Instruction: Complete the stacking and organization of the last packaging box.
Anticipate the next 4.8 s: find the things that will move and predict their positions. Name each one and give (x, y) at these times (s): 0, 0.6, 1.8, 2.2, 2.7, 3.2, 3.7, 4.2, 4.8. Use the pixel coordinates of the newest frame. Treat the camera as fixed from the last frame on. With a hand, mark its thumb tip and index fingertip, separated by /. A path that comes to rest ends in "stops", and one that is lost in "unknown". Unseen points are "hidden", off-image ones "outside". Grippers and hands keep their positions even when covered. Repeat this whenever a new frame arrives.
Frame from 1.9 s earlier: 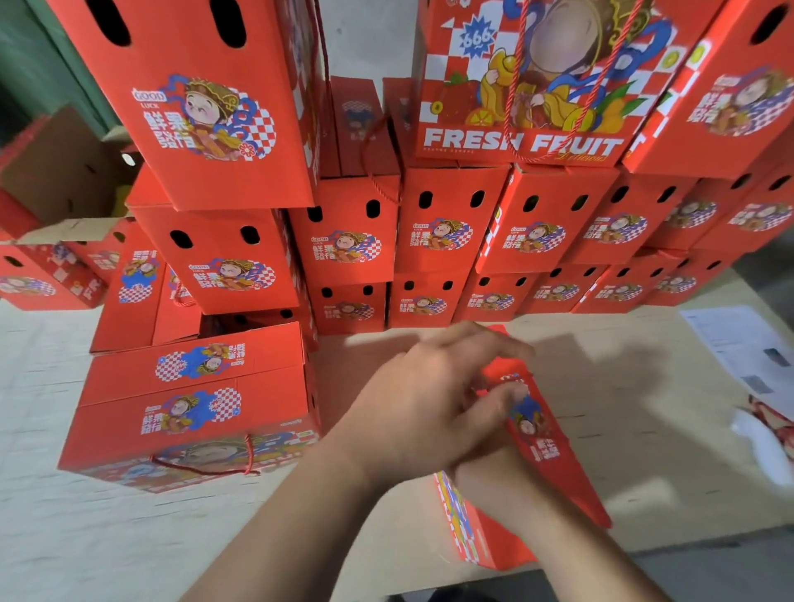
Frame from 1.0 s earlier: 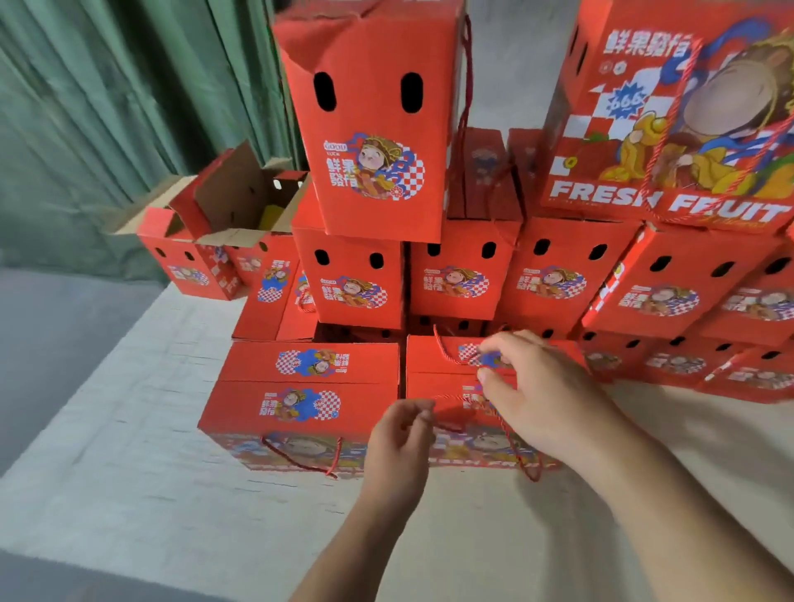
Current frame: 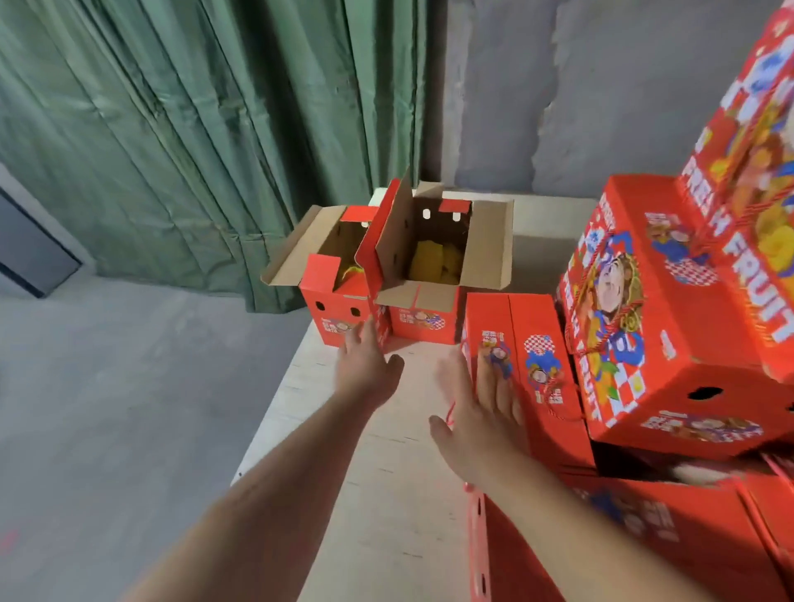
red fruit gift box with rope handles: (341, 276) (345, 275) outside outside outside outside outside outside outside
left hand: (395, 355)/(367, 315) (356, 320)/(352, 309) outside outside outside outside outside outside outside
right hand: (435, 411)/(467, 347) (446, 418)/(461, 355) outside outside outside outside outside unknown

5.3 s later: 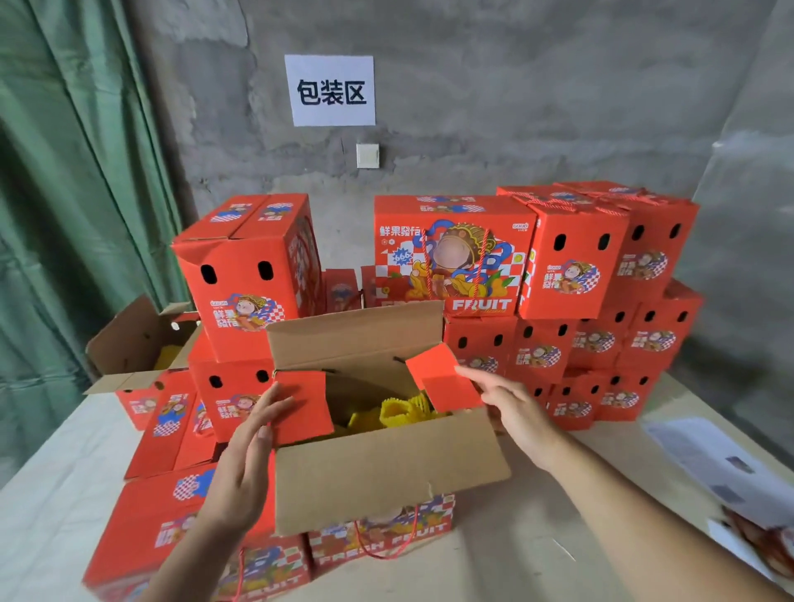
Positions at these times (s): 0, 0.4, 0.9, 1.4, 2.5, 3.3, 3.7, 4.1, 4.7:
red fruit gift box with rope handles: (378, 420) (375, 431) (376, 430) (379, 432) (377, 434) (380, 443) (381, 436) (383, 436) (396, 438)
left hand: (271, 422)/(298, 399) (320, 464)/(297, 388) (350, 450)/(308, 383) (348, 427)/(319, 382) (354, 369)/(332, 342) (307, 382)/(290, 384) (295, 406)/(307, 407) (277, 391)/(310, 395) (299, 393)/(299, 376)
right hand: (482, 392)/(453, 366) (446, 423)/(450, 368) (413, 425)/(422, 361) (410, 419)/(414, 362) (409, 354)/(416, 335) (418, 357)/(439, 344) (431, 372)/(431, 387) (441, 378)/(437, 381) (472, 345)/(460, 342)

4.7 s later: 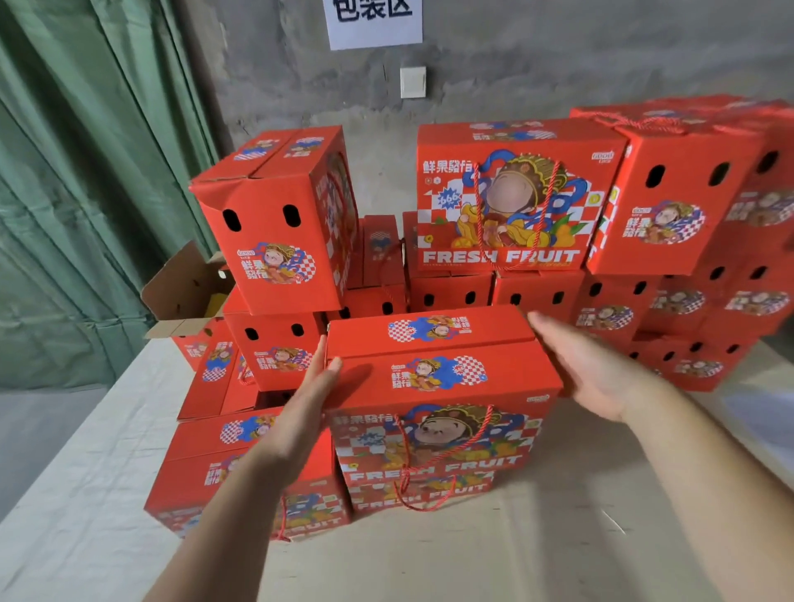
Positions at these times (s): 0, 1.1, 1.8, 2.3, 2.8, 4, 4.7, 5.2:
red fruit gift box with rope handles: (437, 397) (426, 380) (410, 380) stops
red fruit gift box with rope handles: (192, 304) (192, 304) (192, 304) (185, 300) (175, 323) (38, 515) outside outside
left hand: (331, 352)/(333, 332) (313, 369)/(312, 348) (134, 378)/(144, 361) (189, 342)/(194, 309) (167, 355)/(167, 360) (0, 414)/(38, 414) outside/(31, 522) outside/(232, 597)
right hand: (531, 306)/(514, 300) (502, 338)/(507, 316) (168, 394)/(181, 342) (186, 394)/(201, 350) (184, 395)/(207, 355) (96, 578)/(92, 563) outside outside

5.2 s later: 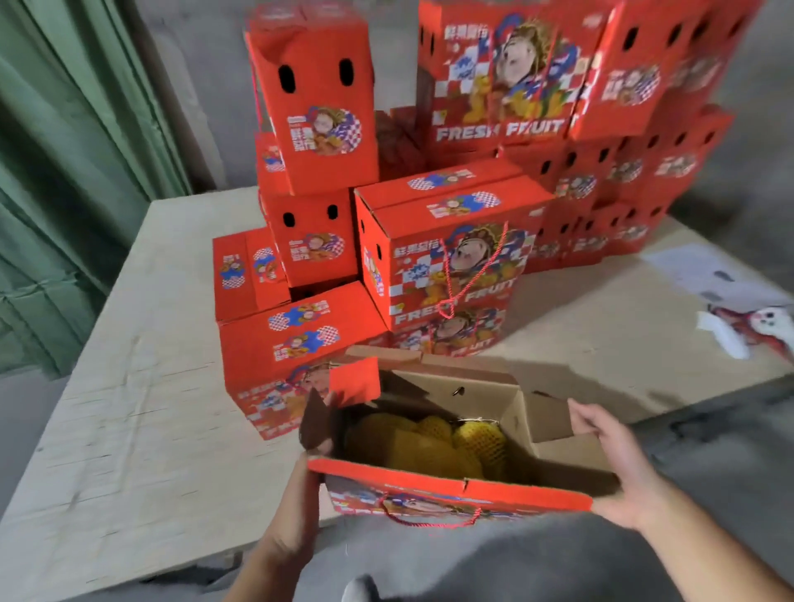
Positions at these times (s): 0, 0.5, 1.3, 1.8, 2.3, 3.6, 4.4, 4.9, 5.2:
red fruit gift box with rope handles: (434, 449) (593, 344) (686, 231) (673, 247) (662, 261) (702, 243) (648, 272) stops
left hand: (326, 437)/(348, 415) (520, 337)/(492, 325) (605, 223)/(571, 231) unknown
right hand: (564, 406)/(550, 416) (642, 335)/(620, 326) (694, 219)/(665, 221) unknown

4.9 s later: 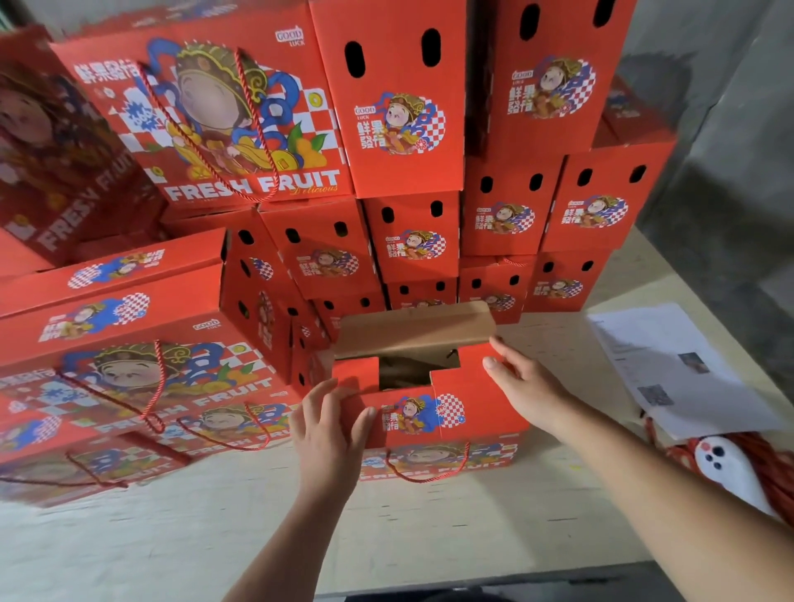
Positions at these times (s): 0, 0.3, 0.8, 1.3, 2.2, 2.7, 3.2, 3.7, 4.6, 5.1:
red fruit gift box with rope handles: (424, 403) (424, 402) (422, 404) (426, 409) (415, 415) (420, 410) (422, 410) (424, 409) (363, 350) (356, 405)
left hand: (368, 406)/(353, 390) (369, 410)/(336, 373) (380, 403)/(322, 374) (382, 408)/(344, 374) (381, 409)/(305, 370) (398, 404)/(330, 361) (378, 398)/(314, 356) (375, 400)/(323, 376) (213, 366)/(204, 316) (274, 457)/(240, 374)
right hand: (484, 355)/(489, 330) (480, 360)/(494, 326) (463, 351)/(481, 313) (466, 343)/(478, 355) (449, 412)/(476, 344) (455, 415)/(500, 351) (482, 387)/(529, 325) (482, 383)/(501, 370) (465, 282)/(496, 218) (443, 340)/(462, 319)

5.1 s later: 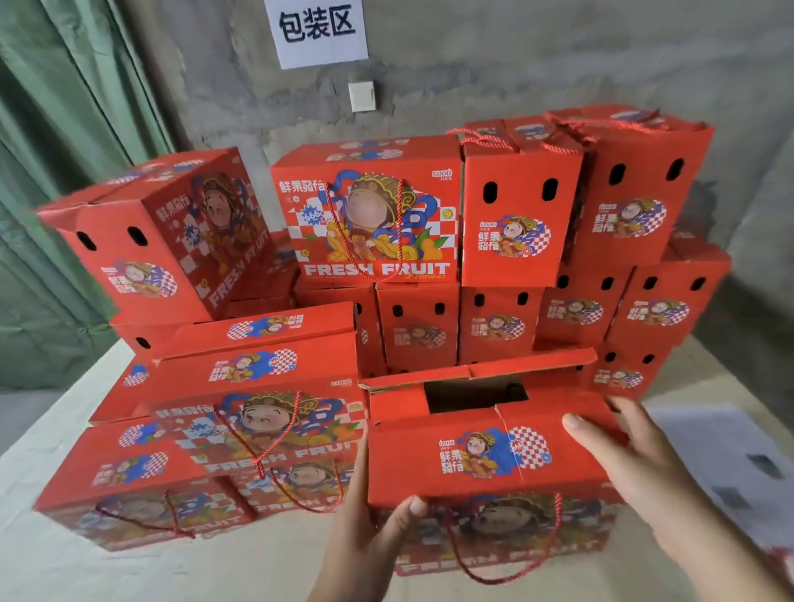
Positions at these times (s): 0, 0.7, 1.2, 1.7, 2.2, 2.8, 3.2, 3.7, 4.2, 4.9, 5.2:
red fruit gift box with rope handles: (494, 465) (435, 541) (465, 521) (469, 528) (472, 534) (470, 522) (472, 528) (465, 525) (470, 526) stops
left hand: (433, 504)/(380, 427) (396, 583)/(349, 484) (438, 552)/(404, 480) (446, 562)/(406, 475) (433, 477)/(413, 425) (428, 476)/(423, 438) (438, 482)/(419, 432) (433, 553)/(396, 488) (437, 550)/(404, 481) (437, 559)/(415, 487) (403, 525)/(403, 499)
right hand: (574, 414)/(578, 398) (493, 512)/(517, 478) (526, 508)/(540, 463) (518, 537)/(537, 478) (511, 491)/(526, 484) (507, 482)/(503, 437) (493, 485)/(508, 428) (500, 542)/(543, 485) (533, 515)/(565, 475) (527, 500)/(545, 480) (514, 468)/(546, 455)

